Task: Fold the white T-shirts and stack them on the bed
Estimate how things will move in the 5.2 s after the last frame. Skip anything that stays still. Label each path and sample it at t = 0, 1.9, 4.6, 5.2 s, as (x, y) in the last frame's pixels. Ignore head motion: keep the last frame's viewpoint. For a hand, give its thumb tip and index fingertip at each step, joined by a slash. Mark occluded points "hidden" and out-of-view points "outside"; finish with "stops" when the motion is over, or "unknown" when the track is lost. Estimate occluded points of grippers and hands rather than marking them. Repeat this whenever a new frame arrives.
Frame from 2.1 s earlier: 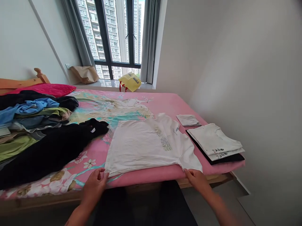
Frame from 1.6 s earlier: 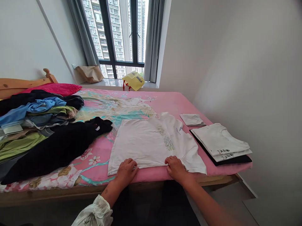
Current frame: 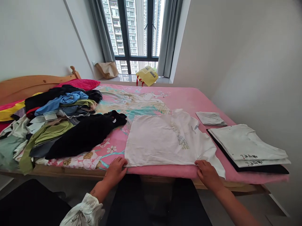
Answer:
left hand: (125, 168)/(127, 166) (125, 162)/(128, 163) (121, 168)/(126, 165) (148, 159)/(149, 151)
right hand: (201, 169)/(196, 163) (217, 163)/(211, 159) (213, 174)/(207, 171) (171, 160)/(169, 151)

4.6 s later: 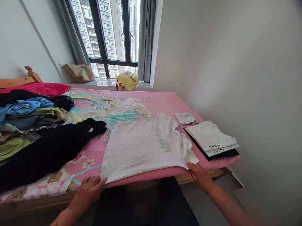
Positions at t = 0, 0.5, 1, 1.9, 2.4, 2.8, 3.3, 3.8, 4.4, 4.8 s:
white T-shirt with green print and blue logo: (149, 145) (148, 145) (148, 145) (148, 139) (147, 140) (146, 139) (147, 141) (147, 140) (150, 143) (150, 143)
left hand: (100, 185)/(107, 180) (132, 168)/(133, 158) (120, 150)/(120, 145) (117, 123)/(116, 125) (117, 121)/(117, 121) (115, 122)/(114, 120) (120, 126)/(121, 123) (116, 122)/(116, 122) (128, 128)/(129, 124) (128, 129)/(128, 123)
right hand: (192, 169)/(187, 167) (155, 164)/(153, 155) (149, 151)/(147, 144) unknown

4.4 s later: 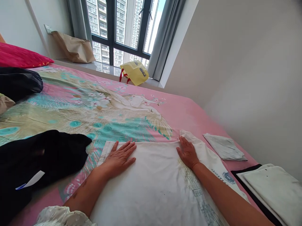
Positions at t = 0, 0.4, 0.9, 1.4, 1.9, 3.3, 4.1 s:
white T-shirt with green print and blue logo: (165, 182) (165, 182) (165, 182) (170, 186) (183, 203) (189, 213) outside
left hand: (135, 160)/(138, 147) (135, 159)/(136, 144) (136, 156)/(137, 142) (134, 155)/(135, 141) (147, 211)/(151, 184) outside outside/(261, 219)
right hand: (179, 148)/(180, 138) (183, 154)/(183, 144) (226, 176)/(223, 167) (249, 199)/(237, 189) (201, 187)/(195, 171) outside outside

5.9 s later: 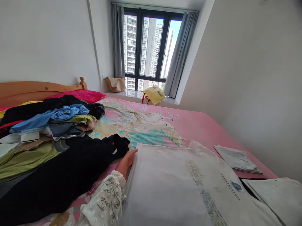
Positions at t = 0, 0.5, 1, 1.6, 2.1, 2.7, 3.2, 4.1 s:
white T-shirt with green print and blue logo: hidden (180, 180) (174, 181) stops

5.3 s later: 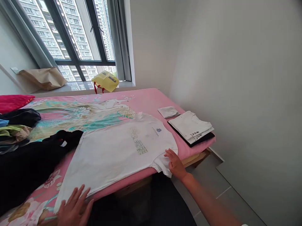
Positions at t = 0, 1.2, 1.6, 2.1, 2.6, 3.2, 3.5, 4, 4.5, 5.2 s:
white T-shirt with green print and blue logo: (126, 148) (126, 148) (126, 148) (126, 147) (127, 149) (123, 139) (125, 141) (123, 138) (124, 138) (127, 138)
left hand: (91, 204)/(94, 188) (83, 200)/(87, 188) (65, 220)/(71, 205) (66, 215)/(71, 203) (59, 216)/(66, 205) (66, 166)/(70, 163) (78, 160)/(80, 159) (94, 161)/(95, 155) unknown
right hand: (172, 162)/(165, 156) (185, 157)/(176, 150) (179, 173)/(169, 168) (173, 172)/(168, 165) (176, 162)/(172, 157) (157, 128)/(158, 129) (151, 129)/(152, 132) (140, 141)/(138, 140) (168, 136)/(168, 131) (172, 133)/(171, 133)

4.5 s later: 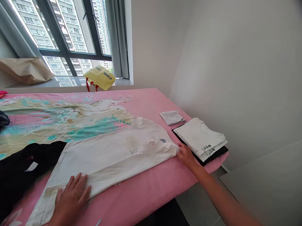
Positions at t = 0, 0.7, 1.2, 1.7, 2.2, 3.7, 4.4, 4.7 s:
right hand: (177, 152)/(176, 145) (181, 147)/(180, 146) (173, 157)/(172, 148) (165, 163)/(166, 152) (166, 157)/(168, 148) (136, 167)/(131, 164) (137, 128)/(131, 127) (137, 127)/(134, 127)

